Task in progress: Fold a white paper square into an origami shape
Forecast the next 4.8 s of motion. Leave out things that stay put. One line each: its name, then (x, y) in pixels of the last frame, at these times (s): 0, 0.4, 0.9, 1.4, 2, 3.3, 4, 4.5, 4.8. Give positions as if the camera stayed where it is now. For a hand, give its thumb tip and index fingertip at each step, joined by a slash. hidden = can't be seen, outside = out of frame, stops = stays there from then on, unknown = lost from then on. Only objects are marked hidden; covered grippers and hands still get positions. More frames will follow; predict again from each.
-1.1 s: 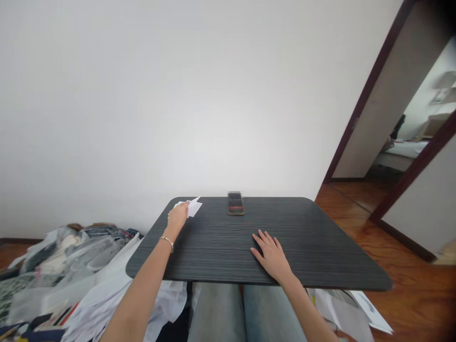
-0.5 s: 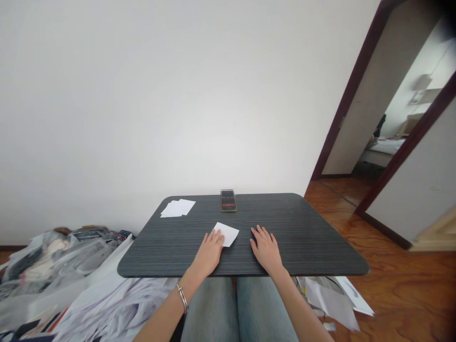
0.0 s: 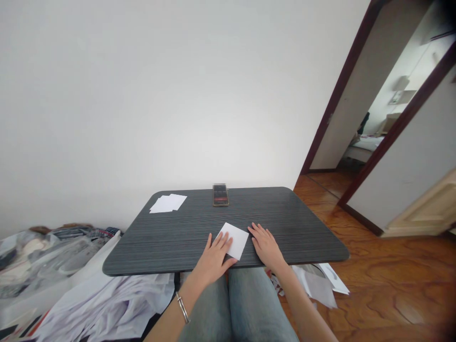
white paper square: (232, 240) (232, 241) (232, 241) (232, 246) (233, 251) (232, 240) stops
left hand: (237, 260)/(235, 239) (222, 241)/(223, 226) (224, 244)/(224, 229) (224, 269)/(227, 247) (226, 266)/(226, 257) (223, 246)/(223, 248) (229, 244)/(225, 226) (228, 241)/(227, 235) (229, 241)/(227, 235)
right hand: (256, 238)/(248, 228) (255, 238)/(248, 229) (249, 242)/(243, 233) (247, 264)/(241, 246) (246, 268)/(242, 256) (244, 245)/(247, 248) (242, 242)/(244, 245) (240, 238)/(239, 234) (238, 237)/(239, 236)

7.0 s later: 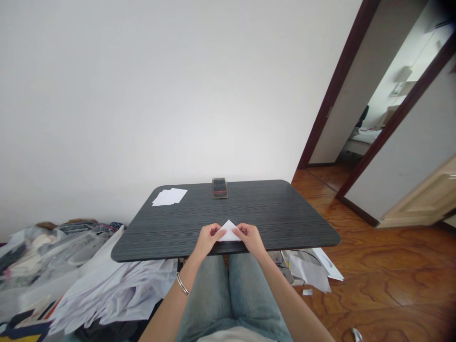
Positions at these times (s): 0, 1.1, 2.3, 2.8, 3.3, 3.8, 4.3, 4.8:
left hand: (227, 231)/(223, 235) (231, 233)/(227, 241) (232, 225)/(229, 231) (227, 222)/(226, 227) (221, 220)/(220, 224) stops
right hand: (233, 229)/(233, 234) (238, 232)/(242, 240) (238, 230)/(241, 238) (240, 228)/(242, 234) (242, 227)/(243, 231) (243, 226)/(242, 228) (244, 225)/(243, 227) (245, 225)/(244, 231)

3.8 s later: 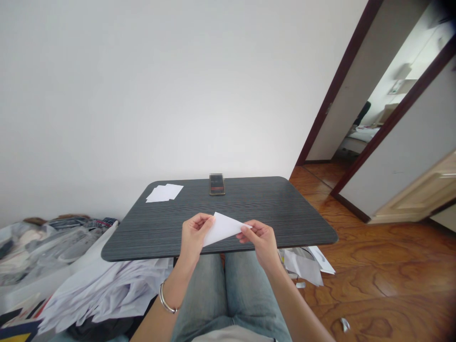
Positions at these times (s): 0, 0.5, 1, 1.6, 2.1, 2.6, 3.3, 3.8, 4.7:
left hand: (216, 218)/(214, 223) (216, 218)/(215, 222) (216, 218)/(214, 221) (217, 217)/(216, 221) (216, 218)/(216, 221) (218, 218)/(218, 223) (204, 208)/(214, 212) (227, 221)/(225, 217) (217, 220)/(212, 218)
right hand: (241, 226)/(240, 228) (242, 225)/(240, 226) (243, 224)/(241, 231) (250, 221)/(240, 224) (244, 223)/(241, 231) (236, 225)/(235, 230) stops

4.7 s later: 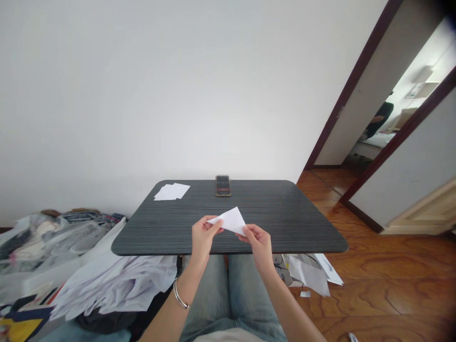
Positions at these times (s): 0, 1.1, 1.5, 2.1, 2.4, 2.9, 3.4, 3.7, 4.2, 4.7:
white paper square: (232, 221) (235, 224) (235, 224) (235, 223) (240, 222) (235, 224) (234, 224) (234, 224) (230, 231) (231, 231)
left hand: (224, 220)/(219, 219) (221, 219)/(220, 218) (218, 219)/(220, 216) (216, 217)/(219, 215) (207, 214)/(212, 213) (226, 222)/(224, 220) (221, 221)/(223, 219) (218, 220)/(222, 221) (216, 235)/(219, 233) (221, 236)/(232, 234)

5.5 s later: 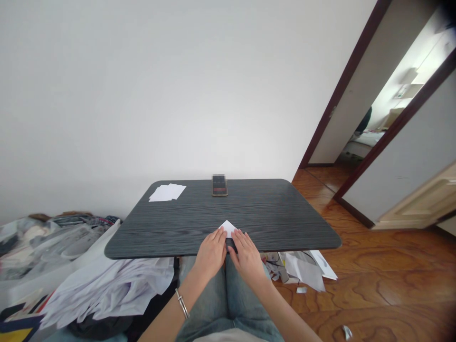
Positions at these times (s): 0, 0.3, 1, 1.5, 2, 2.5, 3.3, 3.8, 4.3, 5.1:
left hand: (224, 245)/(229, 233) (225, 248)/(230, 234) (225, 253)/(225, 234) (221, 256)/(221, 236) (211, 256)/(211, 237) (211, 256)/(211, 237) (227, 257)/(226, 239) (225, 257)/(228, 240) (220, 255)/(223, 240) (208, 257)/(209, 240)
right hand: (232, 247)/(231, 234) (232, 248)/(230, 235) (231, 250)/(229, 235) (236, 251)/(234, 236) (247, 250)/(244, 236) (233, 251)/(231, 235) (228, 253)/(227, 240) (230, 252)/(229, 240) (239, 250)/(236, 242) (244, 250)/(239, 242)

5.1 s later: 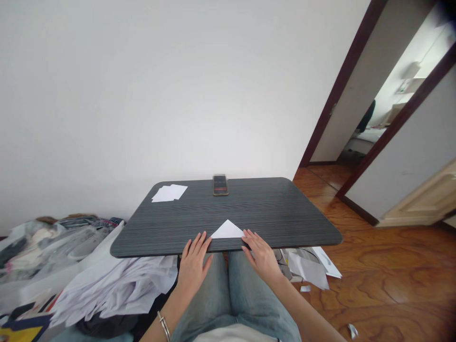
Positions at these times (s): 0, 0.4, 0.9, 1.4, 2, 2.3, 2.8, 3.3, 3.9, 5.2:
white paper square: (228, 231) (228, 230) (228, 230) (228, 230) (228, 231) (227, 231) (228, 231) (228, 230) (228, 232) (238, 242)
left hand: (211, 255)/(211, 238) (232, 256)/(233, 237) (230, 252)/(233, 237) (229, 252)/(233, 237) (228, 253)/(232, 238) (213, 254)/(218, 238) (214, 254)/(213, 235) (226, 254)/(231, 236) (230, 252)/(232, 237) (223, 245)/(233, 239)
right hand: (245, 247)/(241, 240) (246, 247)/(241, 239) (241, 246)/(237, 237) (255, 243)/(249, 239) (242, 247)/(235, 235) (243, 247)/(235, 236) (244, 247)/(236, 236) (245, 248)/(237, 237) (254, 247)/(249, 237) (245, 233)/(249, 244)

